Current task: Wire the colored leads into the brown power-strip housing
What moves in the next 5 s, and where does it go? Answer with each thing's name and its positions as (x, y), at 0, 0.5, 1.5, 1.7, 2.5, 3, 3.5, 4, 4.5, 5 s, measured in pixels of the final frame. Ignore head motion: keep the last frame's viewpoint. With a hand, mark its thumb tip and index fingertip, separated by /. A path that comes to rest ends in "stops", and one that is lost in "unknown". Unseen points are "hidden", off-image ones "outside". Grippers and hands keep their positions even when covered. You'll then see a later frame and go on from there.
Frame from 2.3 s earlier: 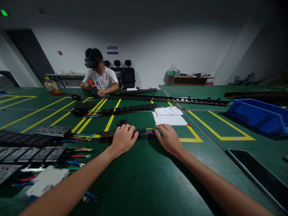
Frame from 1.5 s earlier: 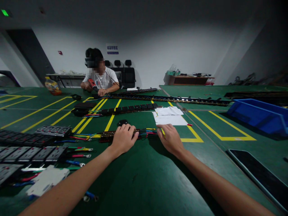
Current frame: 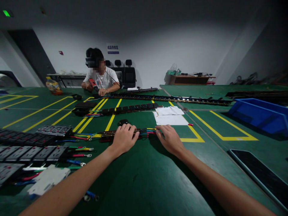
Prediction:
right hand: (156, 131)/(154, 131) (156, 131)/(154, 130) (156, 131)/(154, 131) (156, 131)/(154, 131) (155, 132)/(154, 132) (155, 132)/(154, 132) (156, 131)/(154, 130) (157, 129)/(160, 134) (159, 128)/(160, 132) (158, 128)/(159, 132)

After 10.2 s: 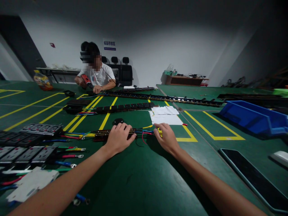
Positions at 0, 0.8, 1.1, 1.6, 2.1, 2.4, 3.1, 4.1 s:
right hand: (155, 130)/(152, 126) (154, 129)/(152, 128) (155, 128)/(154, 131) (155, 129)/(153, 127) (153, 130)/(152, 133) (156, 128)/(153, 126) (155, 129)/(151, 128) (150, 132)/(148, 127)

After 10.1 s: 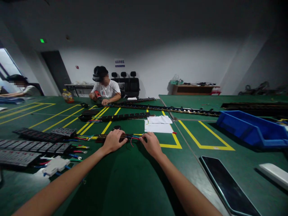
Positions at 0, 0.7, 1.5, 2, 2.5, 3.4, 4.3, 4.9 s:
right hand: (140, 138)/(142, 140) (141, 138)/(142, 140) (142, 137)/(143, 140) (147, 135)/(146, 134) (142, 137)/(142, 133) (142, 137)/(142, 134) (139, 139)/(139, 135) (145, 137)/(144, 135)

